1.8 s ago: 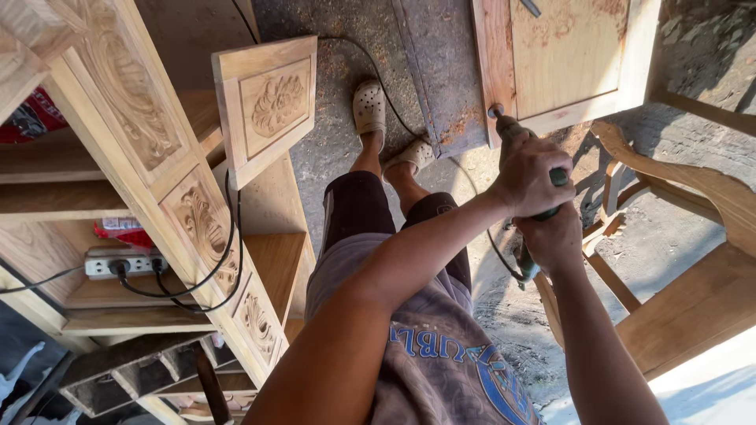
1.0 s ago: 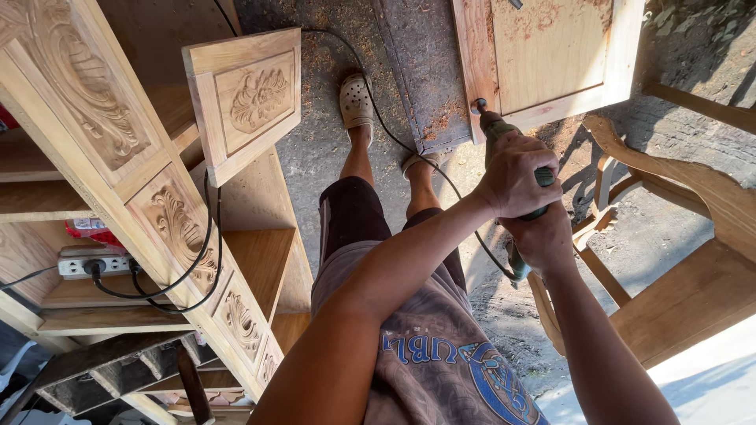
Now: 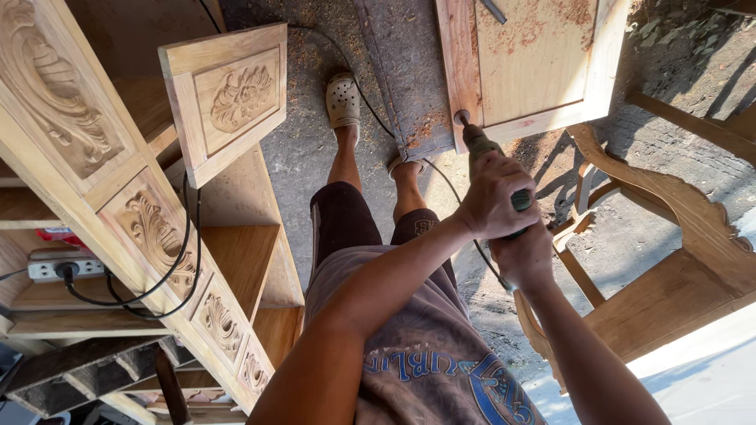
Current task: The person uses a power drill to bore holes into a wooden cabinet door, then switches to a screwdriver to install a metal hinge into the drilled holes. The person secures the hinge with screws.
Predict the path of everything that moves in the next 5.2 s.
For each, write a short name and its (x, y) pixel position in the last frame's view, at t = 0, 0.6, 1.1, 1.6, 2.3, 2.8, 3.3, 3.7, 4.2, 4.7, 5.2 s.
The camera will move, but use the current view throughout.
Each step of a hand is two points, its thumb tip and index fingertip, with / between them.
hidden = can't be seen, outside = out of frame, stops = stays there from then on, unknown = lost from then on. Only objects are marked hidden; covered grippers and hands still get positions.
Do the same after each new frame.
left hand: (539, 204)/(529, 196) (547, 198)/(537, 190) (525, 184)/(516, 179) (530, 202)/(521, 196) (531, 207)/(524, 199) (514, 183)/(503, 181) (519, 206)/(510, 201) (524, 183)/(514, 181) (520, 194)/(510, 188) (530, 199)/(520, 191) (543, 184)/(531, 179)
right hand: (488, 228)/(516, 211) (498, 220)/(520, 209) (489, 216)/(514, 195) (491, 226)/(515, 207) (489, 232)/(514, 208) (496, 219)/(516, 183) (486, 226)/(511, 191) (498, 216)/(519, 181) (490, 220)/(512, 196) (490, 221)/(518, 197) (501, 212)/(527, 195)

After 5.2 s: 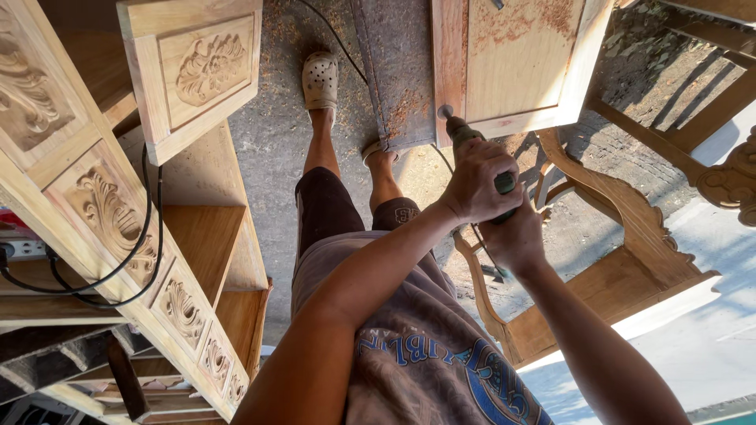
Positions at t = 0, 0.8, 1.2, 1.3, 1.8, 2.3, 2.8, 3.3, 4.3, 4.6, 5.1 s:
green corded power drill: (484, 172) (474, 173) (468, 174) (472, 172) (477, 174) (481, 174) (480, 169) (472, 168) (481, 168) (484, 165) (478, 161)
left hand: (518, 186)/(508, 181) (505, 190)/(495, 186) (495, 196)/(485, 191) (502, 187)/(490, 181) (509, 189)/(499, 186) (514, 191)/(503, 185) (513, 184)/(502, 178) (501, 182)/(490, 174) (508, 176)/(497, 169) (512, 166)/(503, 160) (416, 116)/(405, 87)
right hand: (477, 210)/(502, 195) (468, 217)/(491, 195) (464, 217)/(491, 184) (467, 213)/(490, 190) (473, 215)/(494, 195) (472, 214)/(496, 192) (478, 208)/(497, 193) (470, 213)/(494, 187) (474, 197)/(498, 177) (475, 197)/(496, 177) (470, 194)/(493, 160)

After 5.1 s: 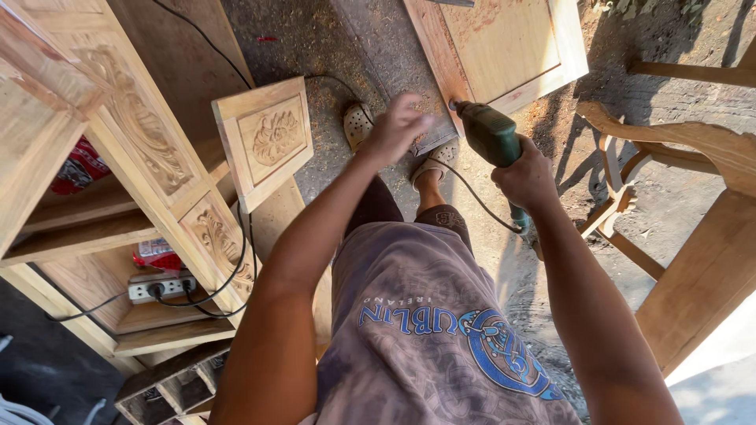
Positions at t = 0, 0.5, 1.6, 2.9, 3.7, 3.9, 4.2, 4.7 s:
green corded power drill: (496, 142) (510, 141) (493, 210) (448, 229) (463, 220) (455, 225) (443, 232) (437, 234)
left hand: (427, 119)/(415, 102) (323, 171)/(312, 165) (364, 137)/(357, 122) (352, 130)/(349, 115) (361, 152)/(353, 125) (353, 135)/(362, 128) (364, 135)/(361, 141) (347, 143)/(352, 135)
right hand: (498, 172)/(510, 137) (506, 178)/(517, 150) (488, 271)/(503, 237) (470, 287)/(479, 227) (474, 283)/(486, 247) (473, 286)/(482, 232) (472, 290)/(472, 226) (473, 293)/(468, 229)

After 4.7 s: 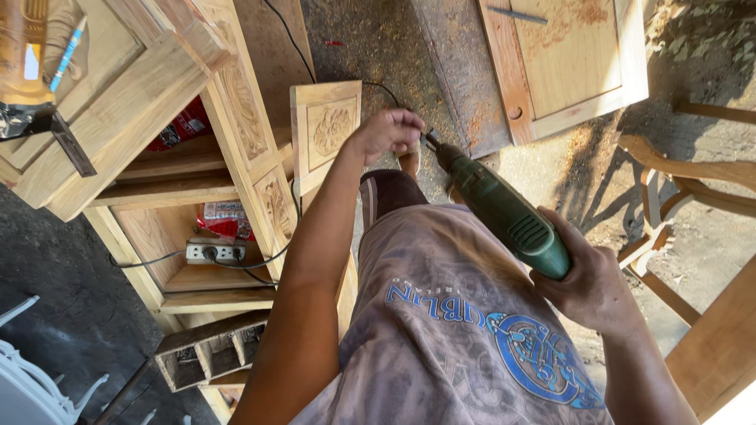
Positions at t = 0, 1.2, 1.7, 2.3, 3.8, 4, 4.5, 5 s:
green corded power drill: (506, 215) (533, 198) (567, 164) (556, 164) (546, 166) (546, 157) (545, 158) (544, 167)
left hand: (415, 134)/(420, 128) (423, 119)/(420, 101) (594, 183)/(597, 150) (596, 164)/(584, 167) (582, 177)/(572, 177) (574, 162)/(563, 162) (572, 165)/(563, 164) (571, 179)/(563, 175)
right hand: (535, 274)/(538, 212) (544, 248)/(556, 199) (551, 203)/(567, 194) (543, 199)/(572, 179) (541, 210)/(563, 189) (546, 194)/(569, 177) (547, 197)/(566, 177) (545, 205)/(566, 179)

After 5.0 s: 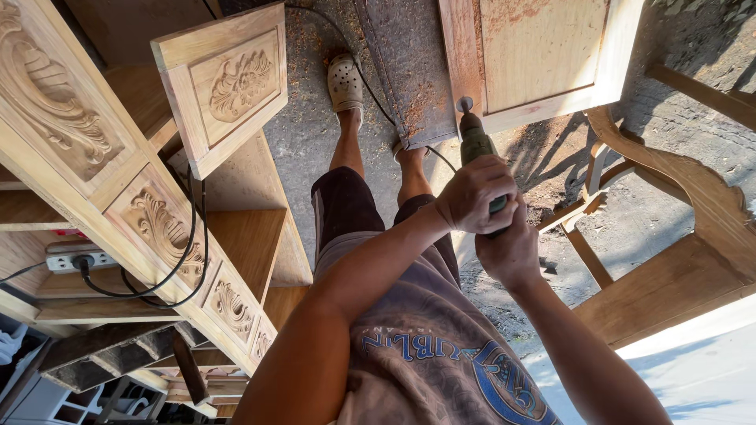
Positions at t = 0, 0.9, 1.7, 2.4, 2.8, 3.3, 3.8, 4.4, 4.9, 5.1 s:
green corded power drill: (487, 179) (506, 163) (511, 168) (499, 165) (488, 172) (497, 172) (499, 182) (502, 180) (492, 185) (503, 180)
left hand: (512, 205)/(505, 199) (542, 178)/(528, 174) (546, 182)/(533, 177) (535, 182)/(522, 176) (514, 196)/(506, 189) (528, 191)/(515, 187) (535, 209)/(524, 198) (539, 210)/(527, 198) (526, 212)/(514, 199) (544, 210)/(531, 199)
right hand: (481, 221)/(509, 194) (499, 210)/(525, 190) (501, 213)/(532, 188) (497, 211)/(525, 189) (491, 219)/(517, 186) (491, 216)/(516, 188) (480, 239)/(508, 210) (484, 231)/(511, 210) (487, 231)/(513, 205) (494, 229)/(515, 217)

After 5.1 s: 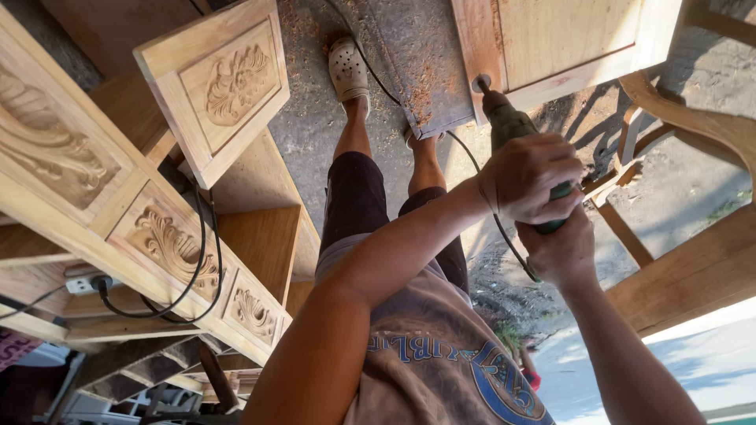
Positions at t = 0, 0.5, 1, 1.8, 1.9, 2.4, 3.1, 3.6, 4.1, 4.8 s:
green corded power drill: (528, 163) (521, 155) (514, 164) (514, 158) (521, 146) (524, 160) (533, 154) (534, 157) (527, 159) (545, 202)
left hand: (580, 195)/(563, 183) (569, 182)/(551, 170) (552, 196)/(540, 184) (550, 182)/(538, 174) (560, 164)/(544, 157) (563, 191)/(549, 176) (576, 172)/(559, 160) (577, 167)/(563, 156) (582, 181)/(570, 156) (385, 120)/(377, 106)
right hand: (520, 218)/(544, 203) (517, 208)/(551, 179) (510, 217)/(543, 180) (518, 214)/(546, 162) (529, 201)/(556, 154) (523, 216)/(554, 177) (521, 204)/(557, 179) (527, 196)/(556, 170) (509, 204)/(543, 183) (527, 249)/(551, 223)

